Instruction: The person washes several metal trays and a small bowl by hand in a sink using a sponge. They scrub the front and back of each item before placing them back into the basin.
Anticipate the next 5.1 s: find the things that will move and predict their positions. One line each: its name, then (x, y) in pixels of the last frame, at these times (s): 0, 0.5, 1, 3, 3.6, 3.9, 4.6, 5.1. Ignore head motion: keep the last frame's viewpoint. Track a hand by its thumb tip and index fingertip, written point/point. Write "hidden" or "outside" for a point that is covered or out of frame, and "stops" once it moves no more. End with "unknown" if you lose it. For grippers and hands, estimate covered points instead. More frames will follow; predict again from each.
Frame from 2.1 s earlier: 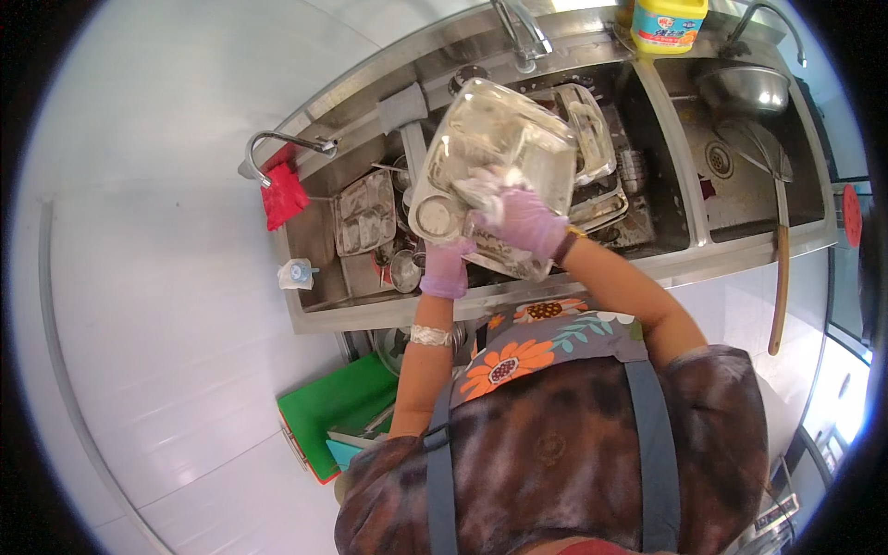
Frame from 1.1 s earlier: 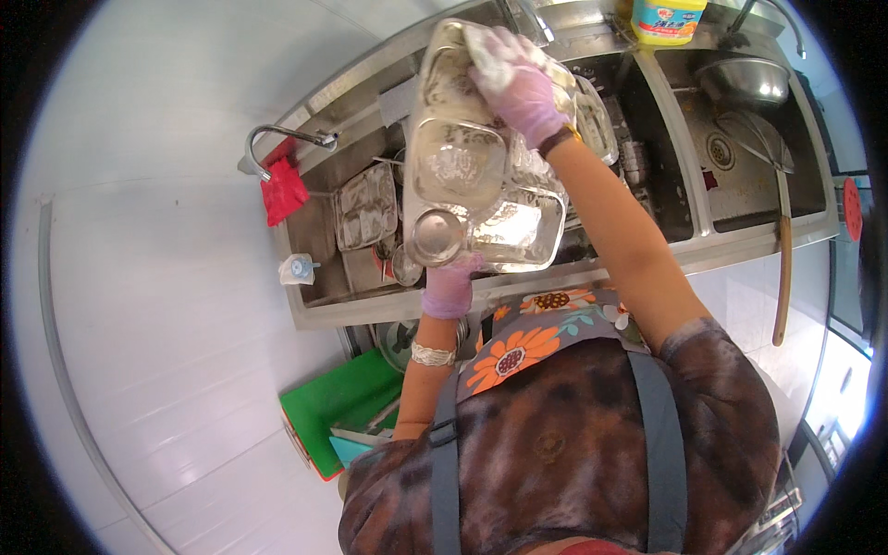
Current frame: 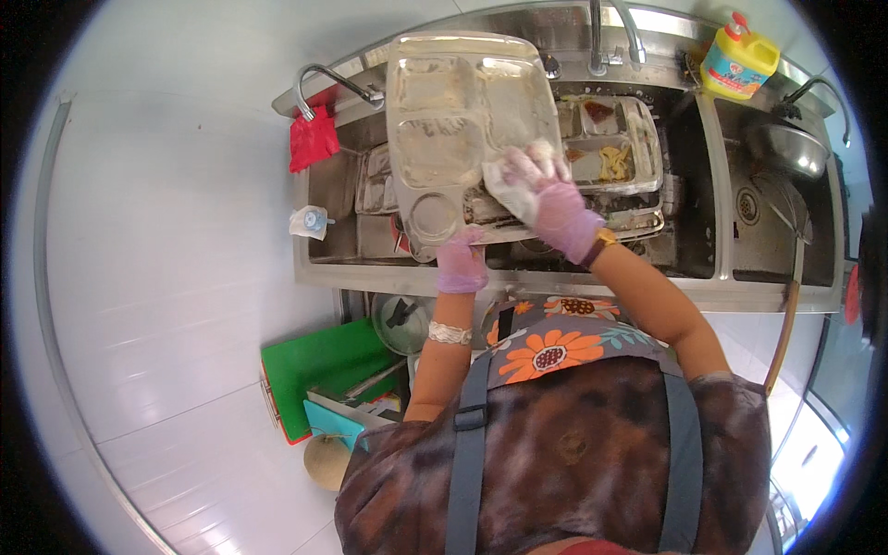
steel compartment tray: (472, 139) (476, 166) (429, 182) (415, 187) stops
silver scouring sponge: (516, 183) (472, 71) (462, 138) (662, 220) (698, 236) (704, 254) (782, 292) (855, 367)
yellow food scraps: (613, 162) (613, 162) (613, 162) (613, 162) (591, 154) (580, 150) (601, 163) (746, 200)
left hand: (473, 236)/(476, 228) (475, 276)/(482, 271) (462, 289)/(463, 273) (584, 163)/(583, 163) (617, 193)/(610, 177) (562, 127)/(576, 136) (597, 145)/(603, 143) (747, 188)/(751, 189)
right hand: (522, 198)/(496, 179) (494, 82)/(465, 57) (460, 151)/(445, 126) (678, 207)/(672, 202) (719, 234)/(712, 228) (725, 258)/(715, 248) (800, 305)/(793, 288) unknown

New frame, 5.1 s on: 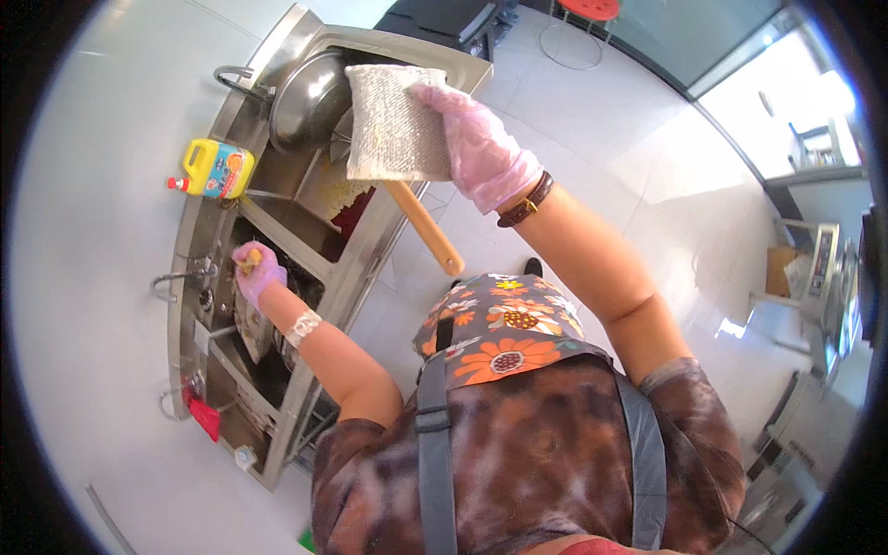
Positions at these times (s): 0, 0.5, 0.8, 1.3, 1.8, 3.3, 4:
silver scouring sponge: (397, 122) outside outside outside outside (281, 288) (240, 286)
yellow food scraps: (250, 259) (278, 150) (337, 62) (395, 43) (429, 4) hidden hidden
left hand: (239, 260)/(238, 259) (267, 149)/(266, 144) (321, 66)/(320, 58) (380, 48)/(384, 38) (416, 10)/(425, 8) (298, 464)/(286, 458) (269, 367)/(269, 362)
right hand: (427, 86)/(409, 90) outside outside outside outside (286, 280)/(285, 289) (249, 284)/(232, 285)

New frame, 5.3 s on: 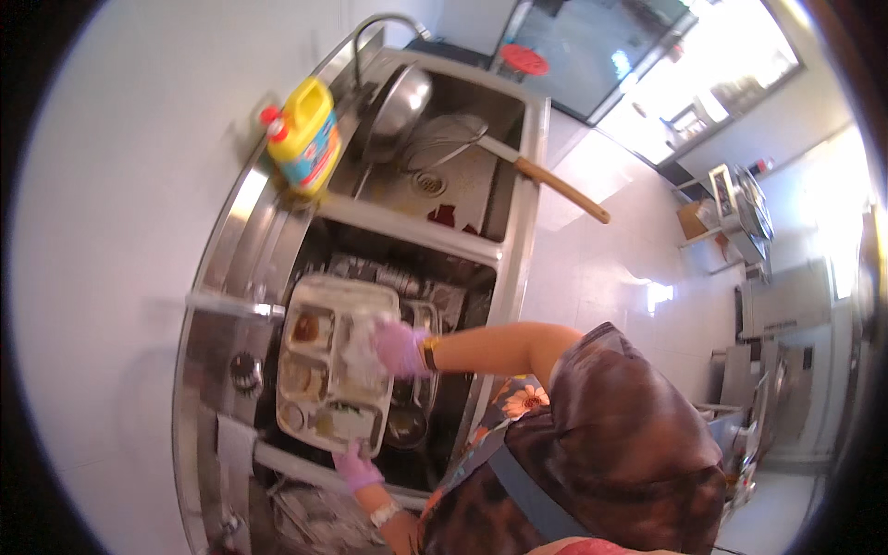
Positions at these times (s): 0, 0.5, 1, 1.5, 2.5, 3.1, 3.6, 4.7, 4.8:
silver scouring sponge: (364, 350) (405, 341) (340, 329) (354, 370) (288, 276) (391, 221) (372, 221) (373, 307) (370, 310)
steel compartment tray: (337, 365) (355, 387) (372, 406) (372, 418) (376, 350) (381, 310) (322, 334) (346, 501) (345, 504)
steel compartment tray: hidden hidden (298, 353) (298, 353) (298, 353) (298, 353) hidden (326, 355) (326, 357)
left hand: (355, 438)/(344, 431) (396, 456)/(393, 456) (399, 468)/(395, 465) (394, 478)/(383, 485) (396, 421)/(383, 418) (388, 391)/(382, 388) (313, 412)/(310, 406) (392, 546)/(375, 543) (391, 549)/(373, 545)
right hand: (396, 366)/(398, 355) (407, 354)/(394, 337) (354, 339)/(335, 316) (368, 371)/(346, 369) (307, 270)/(304, 261) (389, 225)/(377, 219) (374, 228)/(368, 225) (356, 306)/(366, 294) (354, 307)/(363, 299)

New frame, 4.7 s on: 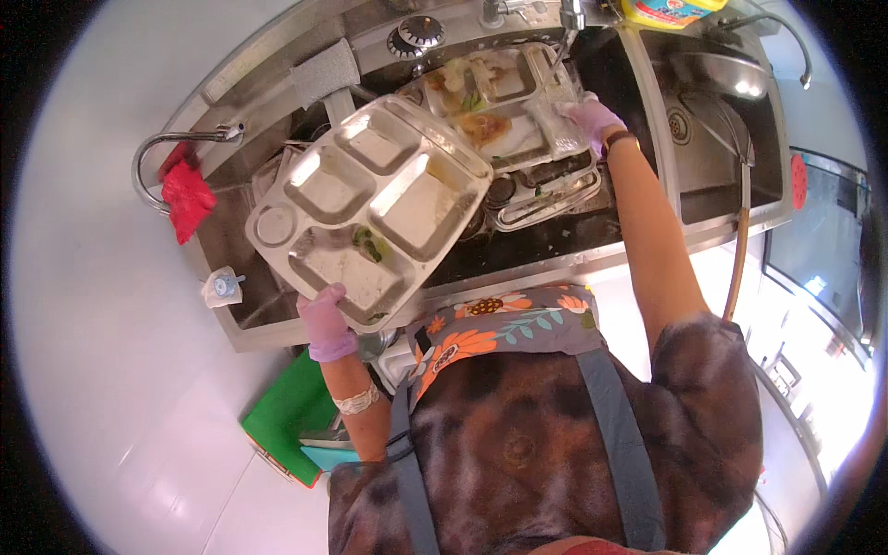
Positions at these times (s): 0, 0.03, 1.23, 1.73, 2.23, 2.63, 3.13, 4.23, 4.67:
silver scouring sponge: (562, 125) (558, 124) (480, 178) (553, 155) (611, 153) (542, 89) (500, 23) outside (692, 11)
steel compartment tray: (369, 211) (365, 211) (342, 222) (434, 156) (480, 132) (475, 136) stops
steel compartment tray: (493, 104) (490, 105) (492, 108) (585, 138) (596, 168) (598, 154) stops
left hand: (338, 290)/(327, 270) (334, 290)/(323, 271) (308, 309)/(299, 291) (387, 235)/(385, 225) (438, 191)/(430, 188) (432, 213)/(422, 201) (414, 248)/(411, 237) outside outside
right hand: (556, 108)/(567, 112) (554, 106)/(560, 112) (481, 148)/(502, 149) (560, 165)/(560, 162) (621, 147)/(616, 143) (569, 80)/(555, 74) (510, 18)/(511, 15) outside outside

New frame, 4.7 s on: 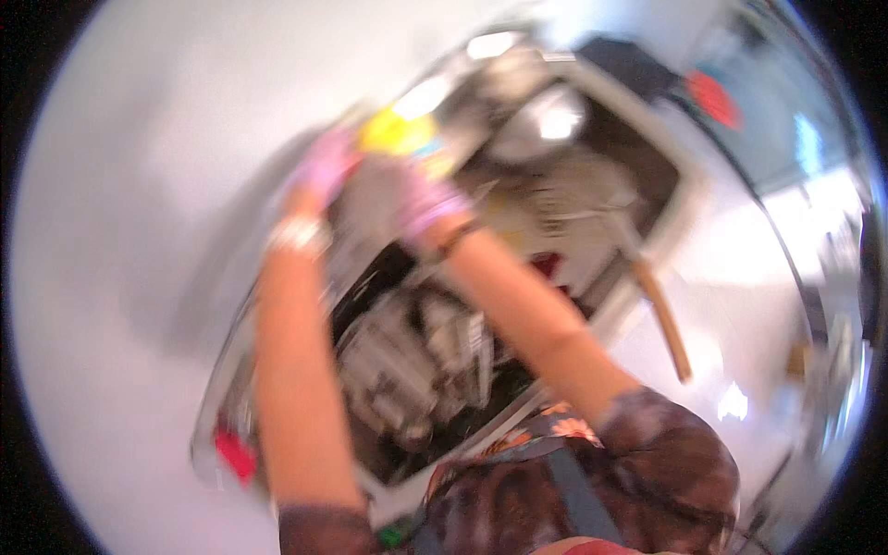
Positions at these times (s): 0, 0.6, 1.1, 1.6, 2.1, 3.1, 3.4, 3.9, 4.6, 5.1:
silver scouring sponge: (372, 201) (410, 276) (431, 381) (418, 388) (426, 370) (416, 363) (451, 347) (477, 330) (437, 351) (420, 335)
steel compartment tray: (386, 372) (386, 372) (391, 354) (398, 355) (394, 352) (395, 354) (398, 366) (403, 359) (397, 371) (392, 383)
left hand: (354, 152)/(351, 135) (361, 321)/(362, 302) (400, 437)/(393, 423) (402, 417)/(380, 420) (413, 424)/(407, 416) (401, 414)/(401, 414) (402, 425)/(401, 422) (393, 431)/(394, 423) (410, 442)/(404, 434) (410, 453)/(393, 440)
right hand: (354, 179)/(350, 167) (417, 245)/(402, 248) (432, 365)/(424, 358) (424, 392)/(420, 385) (426, 367)/(428, 362) (407, 352)/(418, 345) (449, 341)/(447, 333) (468, 320)/(471, 305) (435, 387)/(421, 371) (422, 347)/(403, 335)

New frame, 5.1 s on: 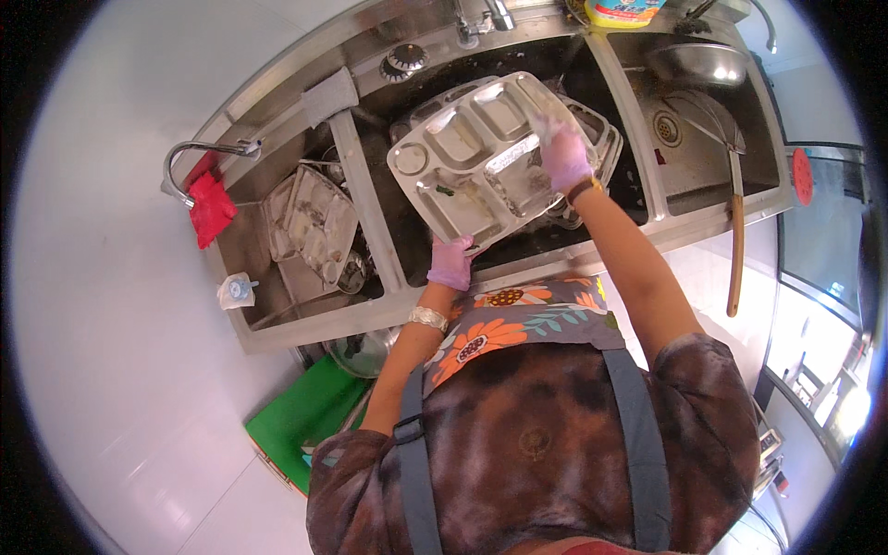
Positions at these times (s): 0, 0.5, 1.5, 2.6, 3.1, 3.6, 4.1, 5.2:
silver scouring sponge: (552, 128) (513, 125) (406, 134) (537, 148) (517, 159) (548, 171) (517, 108) hidden
steel compartment tray: (483, 160) (470, 165) (480, 155) (446, 171) (416, 177) (454, 173) (505, 178) (384, 214)
left hand: (470, 237)/(454, 216) (452, 237)/(432, 216) (454, 225)/(433, 203) (421, 255)/(401, 231) (382, 278)/(377, 251) (398, 268)/(391, 234) (455, 220)/(446, 214) (424, 301)/(416, 295)
right hand: (547, 140)/(534, 118) (510, 143)/(499, 129) (403, 159)/(392, 137) (523, 158)/(517, 131) (513, 164)/(506, 143) (545, 172)/(536, 159) (495, 131)/(503, 108) (416, 274)/(397, 265)

